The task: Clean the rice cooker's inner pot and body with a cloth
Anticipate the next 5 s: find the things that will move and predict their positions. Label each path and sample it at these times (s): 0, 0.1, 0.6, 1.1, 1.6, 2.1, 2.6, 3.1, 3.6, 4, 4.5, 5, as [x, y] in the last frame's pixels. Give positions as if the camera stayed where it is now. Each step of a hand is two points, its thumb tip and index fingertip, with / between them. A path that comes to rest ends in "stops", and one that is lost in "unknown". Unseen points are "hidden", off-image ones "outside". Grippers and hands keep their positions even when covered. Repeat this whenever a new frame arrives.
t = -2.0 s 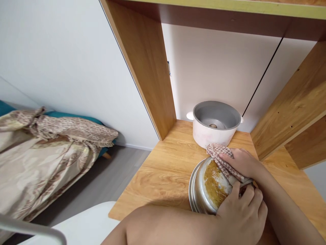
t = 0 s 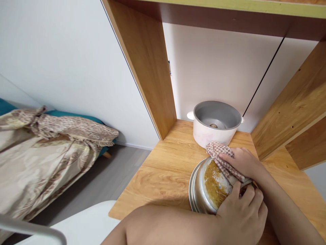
left hand: [264, 211]/[259, 200] [264, 211]/[259, 201] [264, 211]/[259, 202] [264, 211]/[258, 203] [263, 211]/[257, 202] [262, 206]/[256, 198] [260, 218]/[258, 204] [255, 217]/[254, 206] [256, 216]/[254, 205] [258, 215]/[257, 202] [259, 214]/[259, 200] [260, 213]/[259, 198]
right hand: [220, 152]/[227, 159] [220, 152]/[229, 160] [221, 152]/[229, 160] [220, 153]/[229, 158] [221, 153]/[229, 159] [220, 153]/[226, 157] [218, 152]/[224, 157] [219, 153]/[224, 157] [219, 153]/[226, 158] [219, 153]/[223, 156] [219, 153]/[224, 153] [219, 153]/[225, 156]

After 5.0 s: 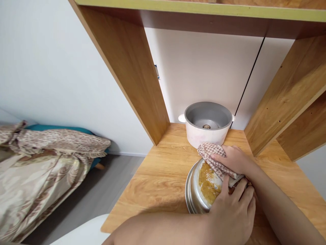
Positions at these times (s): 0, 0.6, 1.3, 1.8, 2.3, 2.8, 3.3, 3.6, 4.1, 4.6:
left hand: [254, 209]/[254, 194] [256, 206]/[254, 192] [258, 205]/[255, 193] stops

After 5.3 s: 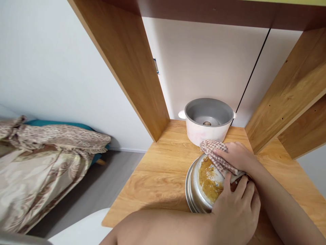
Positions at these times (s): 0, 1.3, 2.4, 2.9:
houndstooth cloth: [215, 154] [218, 154] [219, 153] [225, 153]
left hand: [258, 200]/[255, 191] [258, 201]/[254, 192] [257, 204]/[254, 192] [246, 207]/[248, 199]
right hand: [214, 148]/[223, 156] [216, 147]/[223, 157] [217, 147]/[225, 155] [224, 151]/[228, 155]

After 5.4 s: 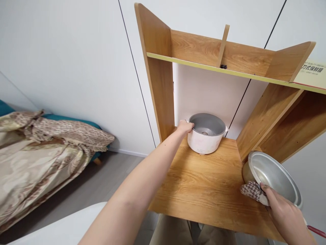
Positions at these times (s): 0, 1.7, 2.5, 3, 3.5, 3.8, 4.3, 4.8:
metal inner pot: [273, 180] [259, 176] stops
houndstooth cloth: [254, 192] hidden [184, 161] [185, 160] [190, 161] [186, 159] [187, 160] [191, 162]

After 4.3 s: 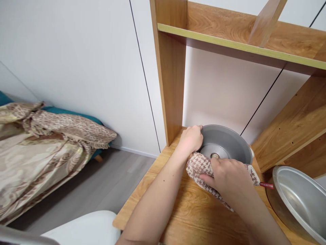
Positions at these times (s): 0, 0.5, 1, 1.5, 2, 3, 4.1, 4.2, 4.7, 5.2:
houndstooth cloth: [205, 172] [210, 175] [211, 175] [207, 174] [204, 173] [205, 172] [211, 175] [211, 174] [209, 173] [213, 170]
pale pink rice cooker body: [221, 156] [221, 155] [220, 154] [219, 155] [219, 155] [218, 154] [222, 153] [222, 152] [225, 151] [231, 149]
left hand: [197, 133]/[202, 129] [196, 133]/[202, 128] [196, 132]/[202, 127] [196, 130]/[201, 126] [197, 131]/[201, 126] [194, 134]/[201, 128] [214, 146]/[200, 161] [212, 147]/[199, 161] [219, 148]/[201, 156] [220, 145]/[209, 155]
right hand: [203, 173]/[215, 172] [208, 177]/[222, 176] [209, 181]/[224, 177] [205, 180]/[220, 176] [202, 177]/[215, 175] [203, 178]/[217, 173] [210, 179]/[224, 173] [210, 179]/[224, 173] [208, 176]/[221, 172] [212, 173]/[226, 170]

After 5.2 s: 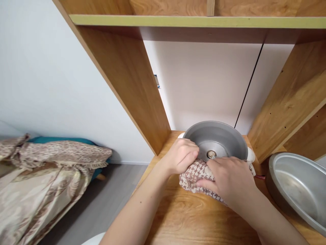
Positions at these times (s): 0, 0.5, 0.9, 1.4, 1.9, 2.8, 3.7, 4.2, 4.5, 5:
houndstooth cloth: [200, 178] [205, 179] [202, 176] [202, 177] [203, 176] [204, 178] [206, 176] [208, 178] [204, 176] [204, 175]
left hand: [200, 150]/[191, 163] [191, 156]/[187, 162] [195, 153]/[189, 164] [193, 153]/[190, 164] [195, 153]/[189, 164] [196, 154]/[190, 164] stops
right hand: [199, 182]/[213, 175] [205, 185]/[220, 177] [201, 178]/[212, 175] [202, 182]/[214, 174] [203, 182]/[217, 176] [203, 179]/[219, 176] [203, 179]/[220, 174] [205, 179]/[221, 175] [203, 175]/[216, 175] [202, 176]/[217, 174]

